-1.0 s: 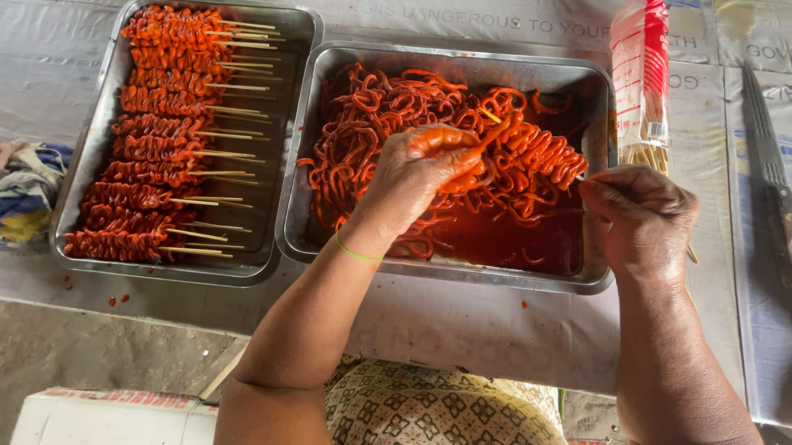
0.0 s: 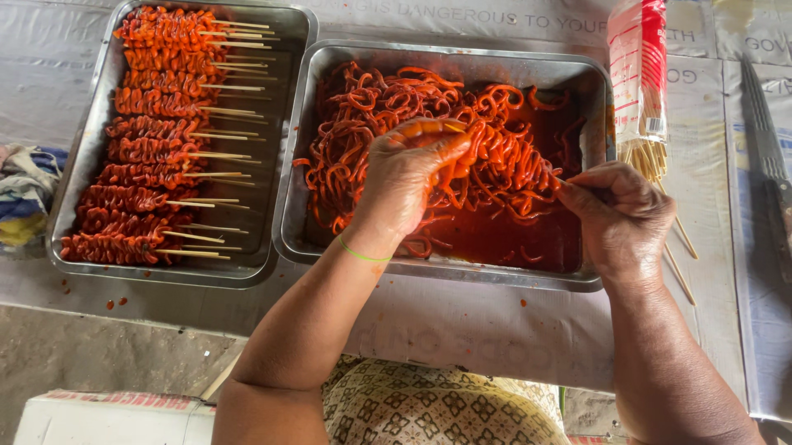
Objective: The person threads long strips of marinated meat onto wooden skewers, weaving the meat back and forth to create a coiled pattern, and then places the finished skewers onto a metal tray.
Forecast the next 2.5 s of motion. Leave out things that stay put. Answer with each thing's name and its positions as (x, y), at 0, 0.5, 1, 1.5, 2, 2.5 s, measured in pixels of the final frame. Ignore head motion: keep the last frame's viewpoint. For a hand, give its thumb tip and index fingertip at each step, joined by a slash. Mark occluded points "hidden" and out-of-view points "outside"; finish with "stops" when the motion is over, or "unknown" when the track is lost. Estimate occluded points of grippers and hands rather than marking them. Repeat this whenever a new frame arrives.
left hand: (458, 138)/(460, 125) (455, 138)/(462, 130) (444, 127)/(447, 117) (465, 138)/(471, 128) (455, 137)/(459, 133) (442, 126)/(449, 114)
right hand: (562, 188)/(573, 183) (577, 186)/(584, 179) (573, 191)/(585, 183) (557, 188)/(566, 187) (588, 180)/(591, 176) (589, 181)/(594, 178)

